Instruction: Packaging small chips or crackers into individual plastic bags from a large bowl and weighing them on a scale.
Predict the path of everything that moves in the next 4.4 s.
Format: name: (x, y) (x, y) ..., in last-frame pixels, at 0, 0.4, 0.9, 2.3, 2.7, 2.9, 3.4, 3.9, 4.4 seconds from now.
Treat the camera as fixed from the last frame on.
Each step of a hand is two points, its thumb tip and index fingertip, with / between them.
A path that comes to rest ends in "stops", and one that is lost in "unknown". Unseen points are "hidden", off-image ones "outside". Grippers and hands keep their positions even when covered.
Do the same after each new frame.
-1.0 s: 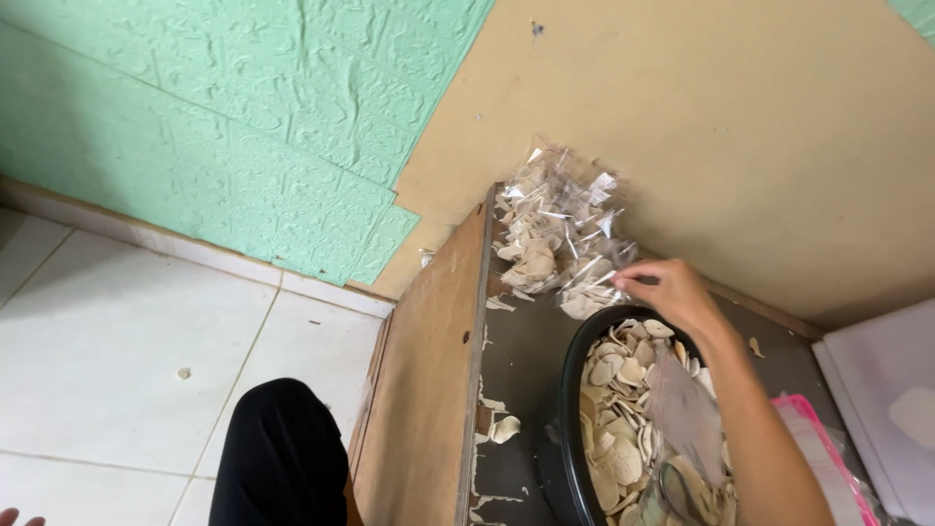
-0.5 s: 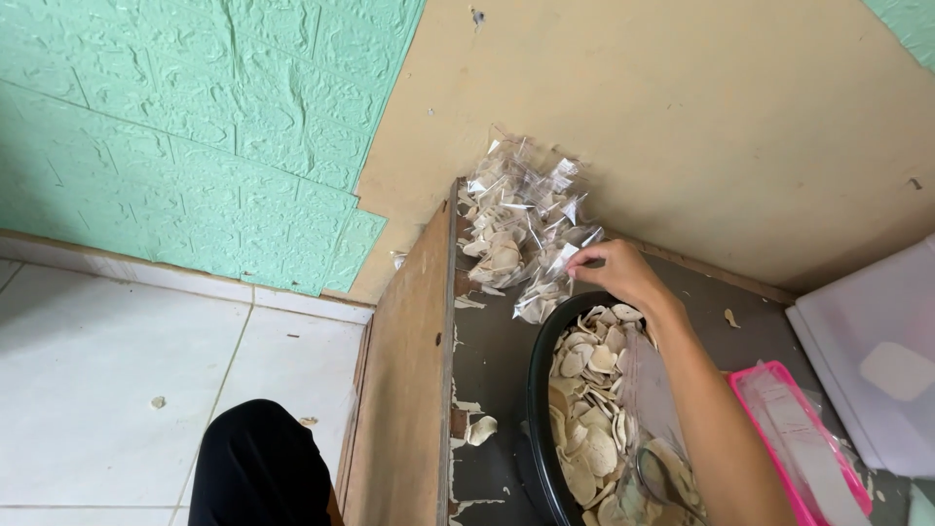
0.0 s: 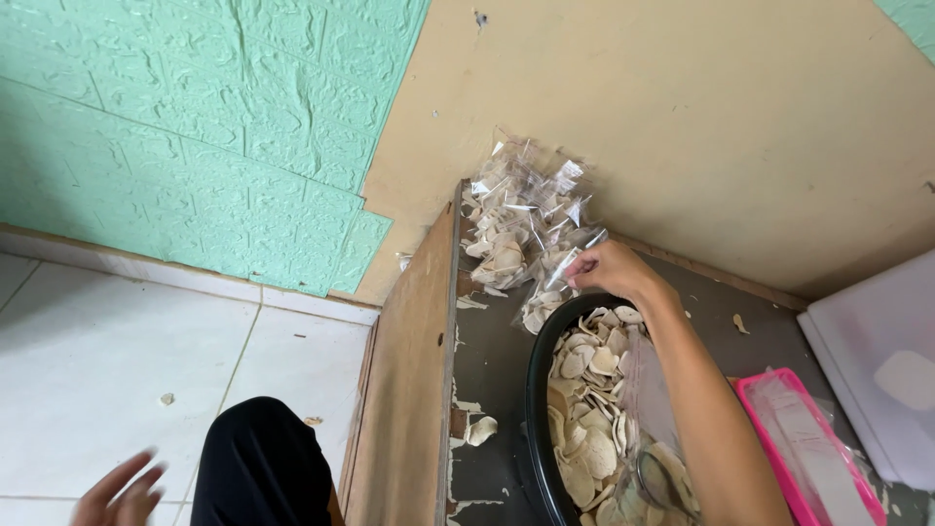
small clear bag filled with chips: (557, 285) (555, 273) (561, 264) (565, 250) (576, 254) stops
empty clear plastic zip bag: (647, 394) (647, 394) (647, 394) (647, 394) (647, 394) (647, 394) (647, 394) (666, 397) (713, 389)
left hand: (158, 465)/(170, 434) (500, 335)/(526, 332) (546, 342)/(561, 313) (562, 316)/(566, 281) (559, 324)/(559, 299) (538, 301)/(537, 292) (622, 313)/(630, 312) (637, 437)/(617, 438) (706, 355)/(707, 351)
right hand: (568, 282)/(567, 280) (579, 270)/(577, 266) (579, 269)/(575, 269) (623, 260)/(606, 230) (639, 269)/(625, 250) (670, 306)/(663, 287) (642, 407)/(646, 380) (702, 419)/(695, 402) (744, 417)/(736, 402)

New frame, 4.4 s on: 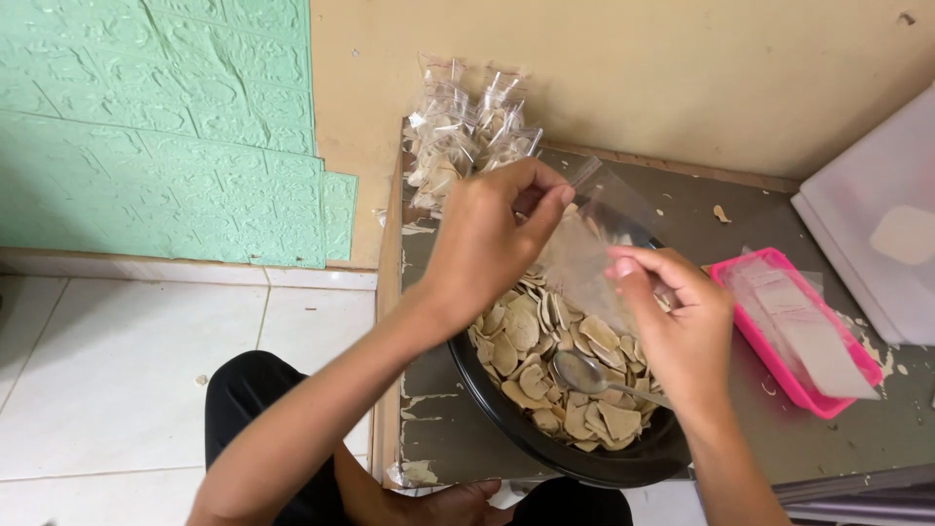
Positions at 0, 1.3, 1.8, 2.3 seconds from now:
left hand: (563, 205)/(567, 203) (604, 284)/(605, 252) (594, 275)/(582, 238) (584, 291)/(586, 271)
right hand: (623, 263)/(609, 249) (620, 260)/(618, 266) (607, 286)/(630, 218) (601, 272)/(601, 277)

